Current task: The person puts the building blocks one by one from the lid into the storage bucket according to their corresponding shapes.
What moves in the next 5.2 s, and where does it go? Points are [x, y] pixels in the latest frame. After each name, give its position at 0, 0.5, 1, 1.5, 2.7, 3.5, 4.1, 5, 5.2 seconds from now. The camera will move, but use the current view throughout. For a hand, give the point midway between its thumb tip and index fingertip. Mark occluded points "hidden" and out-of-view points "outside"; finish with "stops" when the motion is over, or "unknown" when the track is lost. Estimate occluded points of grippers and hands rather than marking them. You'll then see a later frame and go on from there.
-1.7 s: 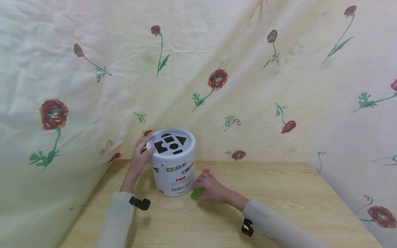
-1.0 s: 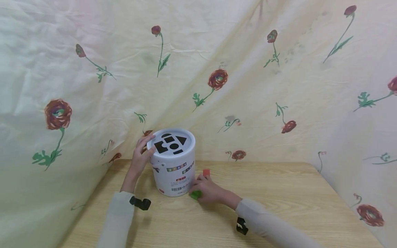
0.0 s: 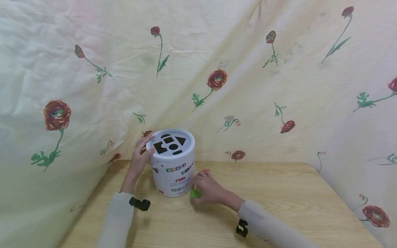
green rectangular block: [195, 194] [193, 183] [193, 169] [185, 149] [178, 146] stops
right hand: [199, 196] [201, 182] [201, 167] [194, 147] [186, 145] [188, 145] [188, 143] [188, 145] [187, 146]

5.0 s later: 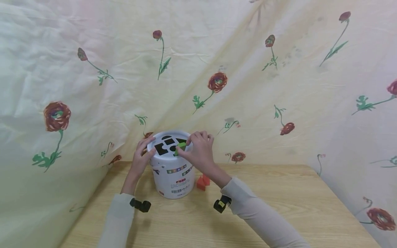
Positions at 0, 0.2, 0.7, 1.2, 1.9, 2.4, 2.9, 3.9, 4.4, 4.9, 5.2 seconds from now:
yellow half-round block: [228, 199] [228, 199] [228, 199] [228, 199] [228, 199] [228, 199] [227, 199] [226, 199] [225, 201] [221, 200] [217, 193]
right hand: [189, 147] [188, 148] [188, 146] [194, 146] [218, 174] [227, 190] [233, 197] [234, 201] [232, 203] [229, 201] [224, 194]

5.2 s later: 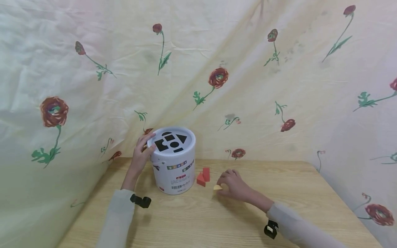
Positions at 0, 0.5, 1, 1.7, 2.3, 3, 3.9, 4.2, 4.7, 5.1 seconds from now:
yellow half-round block: [218, 189] [207, 162] [191, 138] [173, 130] [170, 129] [168, 130] hidden hidden hidden hidden
right hand: [224, 190] [211, 164] [197, 140] [181, 130] [177, 129] [174, 129] [175, 130] [177, 130] [187, 131] [204, 144]

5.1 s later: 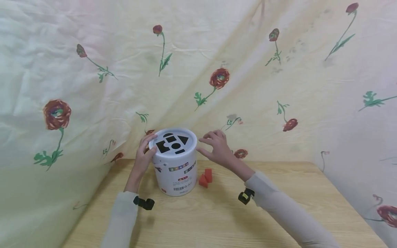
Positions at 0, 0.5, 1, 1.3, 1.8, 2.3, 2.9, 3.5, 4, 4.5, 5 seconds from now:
red triangular block: [208, 175] [208, 175] [208, 175] [208, 175] [209, 175] [211, 180] [212, 181] [215, 161] [208, 146] [197, 138] [186, 136]
right hand: [204, 145] [214, 165] [214, 172] [213, 173] [215, 175] [217, 180] [216, 182] [220, 161] [214, 146] [203, 137] [192, 134]

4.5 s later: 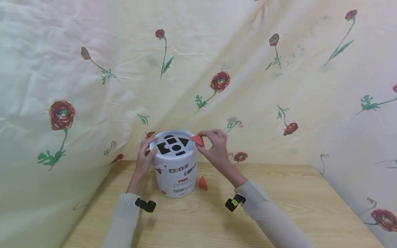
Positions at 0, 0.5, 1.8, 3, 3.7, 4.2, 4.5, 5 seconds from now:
red triangular block: [198, 140] [187, 138] [185, 134] [183, 137] hidden hidden hidden hidden
right hand: [203, 139] [193, 136] [188, 133] [188, 139] [189, 138] [193, 140] [199, 144] [208, 160]

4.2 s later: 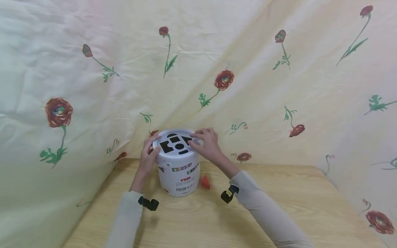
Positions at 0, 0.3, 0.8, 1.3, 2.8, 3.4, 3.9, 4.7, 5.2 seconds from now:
red triangular block: [205, 182] [205, 182] [205, 182] [205, 182] [206, 182] [205, 184] [206, 185] [211, 161] [206, 142]
right hand: [196, 139] [202, 143] [211, 159] [213, 176] [213, 183] [213, 185] [213, 185] [218, 162] [211, 144]

